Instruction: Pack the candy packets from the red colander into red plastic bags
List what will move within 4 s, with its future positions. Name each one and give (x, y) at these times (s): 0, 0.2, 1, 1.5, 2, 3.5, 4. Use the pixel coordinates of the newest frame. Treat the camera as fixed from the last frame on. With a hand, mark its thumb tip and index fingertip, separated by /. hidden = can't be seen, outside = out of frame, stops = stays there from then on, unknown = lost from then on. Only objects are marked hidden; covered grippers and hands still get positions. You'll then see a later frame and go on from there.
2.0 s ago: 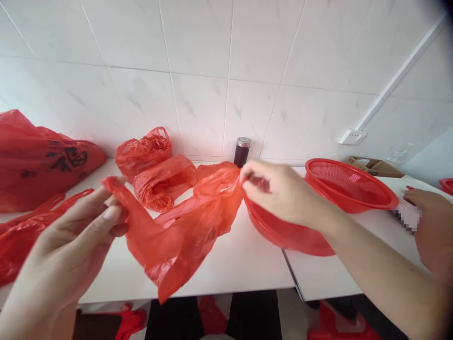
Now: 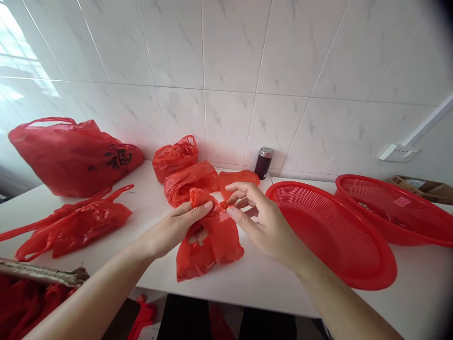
red plastic bag: (209, 241) (212, 242) (223, 250) (208, 249) (208, 254) (212, 253) (221, 254)
left hand: (212, 202)/(209, 225) (219, 206)/(209, 227) (206, 214)/(217, 212) (171, 233)/(176, 241) (189, 232)/(191, 241) (165, 255)/(154, 276) (213, 244)/(216, 240)
right hand: (230, 211)/(225, 199) (223, 209)/(223, 209) (224, 208)/(214, 202) (242, 207)/(245, 218) (228, 226)/(229, 231) (250, 212)/(247, 226) (257, 214)/(249, 223)

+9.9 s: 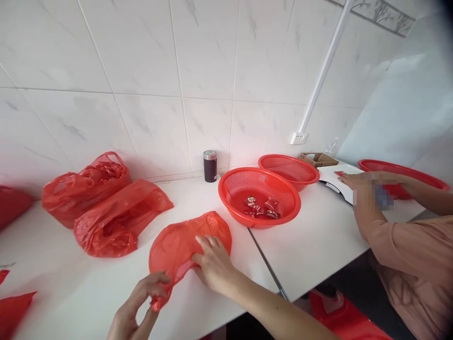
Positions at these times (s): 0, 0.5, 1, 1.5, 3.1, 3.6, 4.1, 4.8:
red plastic bag: (185, 247) (175, 255) (180, 258) (172, 270) hidden (227, 278) (209, 280) (202, 282)
handful of red candy packets: (255, 207) (255, 207) (255, 207) (255, 207) (246, 219) (212, 245) (209, 268) (209, 268)
handful of red candy packets: (273, 207) (273, 207) (273, 207) (273, 207) (273, 207) (273, 207) (240, 216) (241, 203)
left hand: (160, 296)/(162, 300) (170, 279)/(170, 270) (123, 283)/(135, 257) (102, 293)/(117, 278) unknown
right hand: (197, 264)/(195, 260) (204, 250)/(203, 248) (242, 253)/(218, 237) (238, 245)/(223, 241) (248, 223)/(241, 217) (218, 252)/(203, 246) (234, 212)/(229, 196) (237, 202)/(239, 201)

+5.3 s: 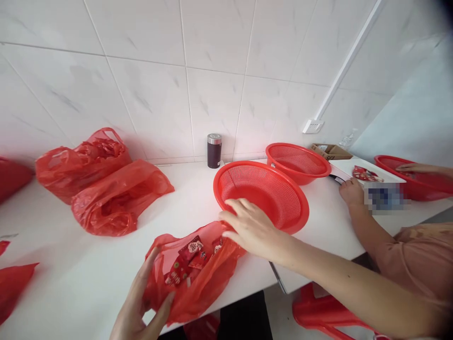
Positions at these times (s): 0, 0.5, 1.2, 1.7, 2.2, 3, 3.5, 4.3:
red plastic bag: (193, 272) (192, 272) (160, 256) (140, 266) (162, 314) (176, 271) (173, 271) (187, 261)
left hand: (172, 287)/(158, 249) (160, 284)/(138, 251) (20, 235)/(31, 225) (1, 254)/(28, 209) (163, 223)/(162, 242) (140, 246)/(160, 236) (107, 281)/(127, 285) (155, 245)/(162, 247)
right hand: (223, 238)/(219, 224) (239, 233)/(233, 230) (255, 190)/(252, 198) (237, 198)/(233, 205) (137, 242)/(131, 221) (164, 228)/(154, 223) (193, 240)/(199, 239) (208, 236)/(208, 239)

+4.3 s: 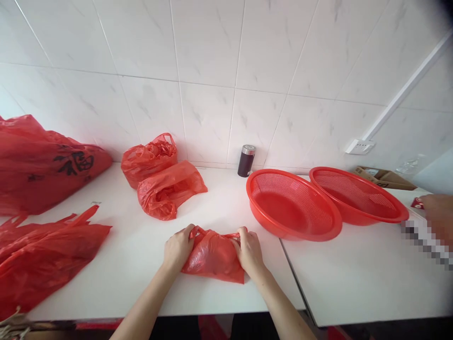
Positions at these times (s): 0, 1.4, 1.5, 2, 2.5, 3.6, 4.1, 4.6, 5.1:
red plastic bag: (214, 256) (217, 271) (213, 266) (62, 272) (106, 232) stops
translucent red plastic bag: (168, 190) (168, 190) (168, 190) (168, 190) (168, 189) (188, 230) (169, 191) stops
crumpled red plastic bag: hidden hidden hidden hidden hidden hidden (226, 210) (244, 184) (244, 184)
crumpled red plastic bag: hidden hidden hidden hidden hidden hidden (202, 280) (180, 236) (202, 207)
crumpled red plastic bag: hidden hidden hidden hidden hidden hidden (228, 278) (209, 226) (226, 229)
left hand: (191, 233)/(195, 237) (214, 253)/(219, 250) (207, 248)/(211, 246) (89, 221)/(80, 217) (174, 213)/(166, 211) (158, 215)/(161, 213) (139, 215)/(123, 212) (188, 206)/(184, 197) (198, 218)/(205, 213)
right hand: (236, 237)/(236, 240) (240, 243)/(245, 241) (240, 241)/(245, 239) (238, 242)/(242, 238) (237, 241)/(239, 240) (221, 230)/(215, 220) (233, 220)/(243, 199) (220, 240)/(218, 219) (243, 235)/(236, 223)

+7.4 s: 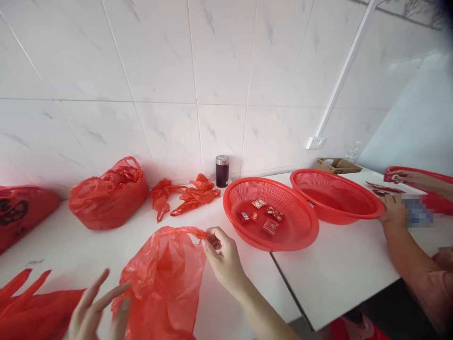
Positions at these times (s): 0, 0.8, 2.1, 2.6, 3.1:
translucent red plastic bag: (164, 281) (182, 290) hidden hidden (229, 283)
handful of red candy packets: (263, 214) (263, 214) (267, 221) (267, 224) (260, 199)
left hand: (131, 299)/(131, 286) (134, 255)/(138, 246) unknown
right hand: (203, 241)/(200, 240) (231, 314)/(210, 295) (241, 220)/(244, 205) (263, 231)/(253, 215) (256, 210)/(250, 203)

